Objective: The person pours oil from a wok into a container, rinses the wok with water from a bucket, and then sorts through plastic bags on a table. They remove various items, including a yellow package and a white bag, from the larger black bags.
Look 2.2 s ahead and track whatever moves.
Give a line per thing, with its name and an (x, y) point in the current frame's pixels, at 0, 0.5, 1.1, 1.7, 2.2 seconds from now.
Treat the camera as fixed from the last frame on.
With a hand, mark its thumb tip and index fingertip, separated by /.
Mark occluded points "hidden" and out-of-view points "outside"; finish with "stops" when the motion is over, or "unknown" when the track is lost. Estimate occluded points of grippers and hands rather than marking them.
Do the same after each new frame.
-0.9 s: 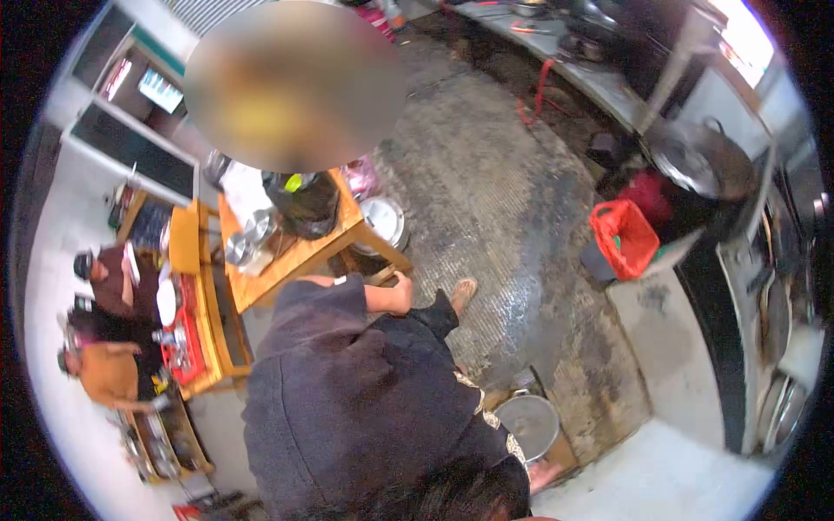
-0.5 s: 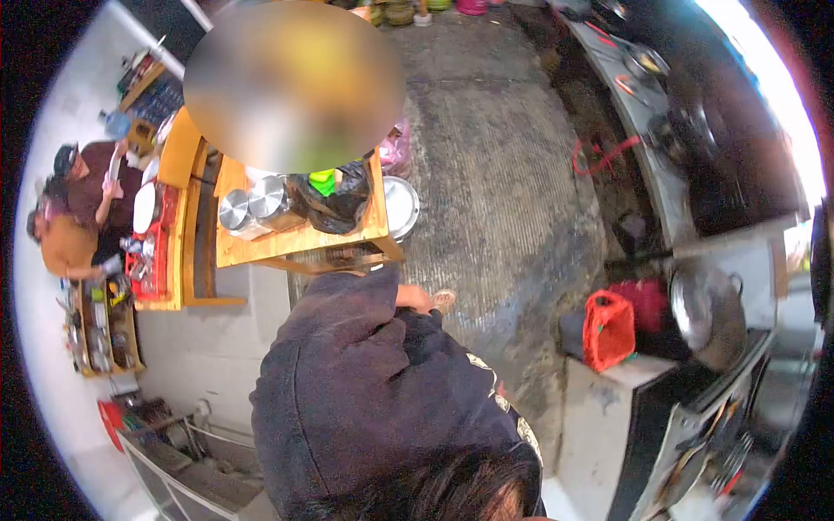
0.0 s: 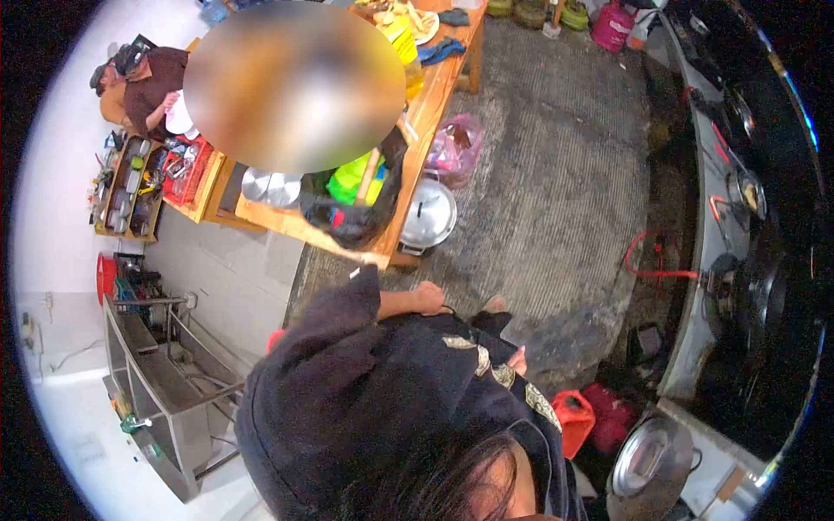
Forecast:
small clear plastic container: hidden (466, 3) (466, 3) outside (503, 73)
left hand: (445, 316)/(430, 306) (478, 144)/(471, 139) (478, 131)/(468, 147) (489, 100)/(486, 112) (531, 151)/(527, 159)
right hand: (522, 347)/(521, 344) (582, 221)/(582, 223) (530, 74)/(534, 78) (470, 6)/(469, 4) (504, 74)/(505, 76)

